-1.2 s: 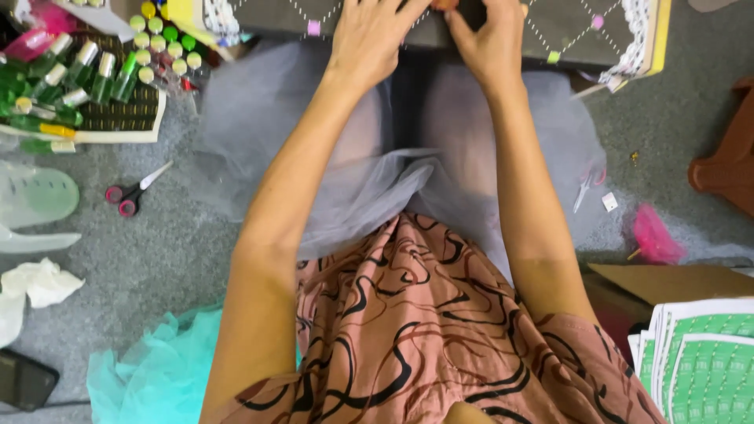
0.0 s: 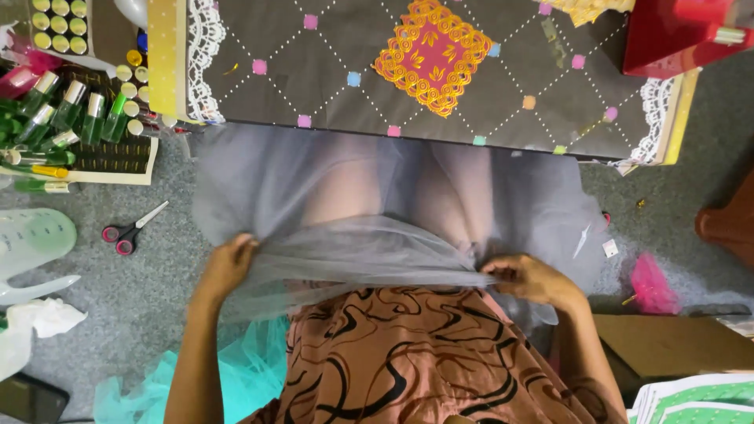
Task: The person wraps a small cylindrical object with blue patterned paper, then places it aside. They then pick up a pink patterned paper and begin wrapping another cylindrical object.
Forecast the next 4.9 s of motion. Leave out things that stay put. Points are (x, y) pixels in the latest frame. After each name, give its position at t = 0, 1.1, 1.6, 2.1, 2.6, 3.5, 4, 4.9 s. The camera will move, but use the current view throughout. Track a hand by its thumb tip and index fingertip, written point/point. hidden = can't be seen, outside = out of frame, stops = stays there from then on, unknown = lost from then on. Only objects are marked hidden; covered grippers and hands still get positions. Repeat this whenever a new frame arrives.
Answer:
pink paper square with gold pattern: (432, 57) (432, 57) (432, 57) (432, 57) (431, 54) (439, 59) (446, 41) (447, 45)
black patterned work board with lace print: (430, 68) (426, 17) outside outside stops
gray tulle fabric: (383, 230) (407, 219) stops
left hand: (250, 247)/(252, 242) (324, 130)/(328, 140) (326, 136)/(320, 148) (328, 155)/(341, 166) (407, 69)/(419, 54) (408, 33)/(411, 28) (438, 88)/(463, 86) (459, 101)/(441, 37)
right hand: (498, 293)/(481, 274) (537, 137)/(535, 142) (540, 143)/(536, 144) (487, 186)/(470, 179) (438, 90)/(449, 62) (468, 36)/outside (513, 37)/(479, 1) outside

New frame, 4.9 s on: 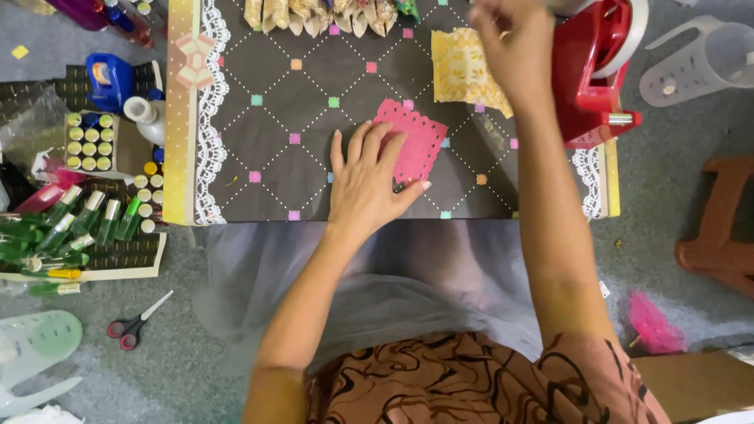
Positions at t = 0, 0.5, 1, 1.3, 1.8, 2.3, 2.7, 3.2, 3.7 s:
clear vial with blue cap: hidden hidden hidden hidden hidden hidden (414, 127) (399, 146) (379, 143)
left hand: (424, 185)/(402, 138) (423, 180)/(401, 135) (426, 179)/(402, 135) (427, 178)/(402, 136) (425, 179)/(403, 136) (416, 178)/(402, 133) (413, 172)/(395, 127) (395, 163)/(394, 151) (383, 161)/(376, 145)

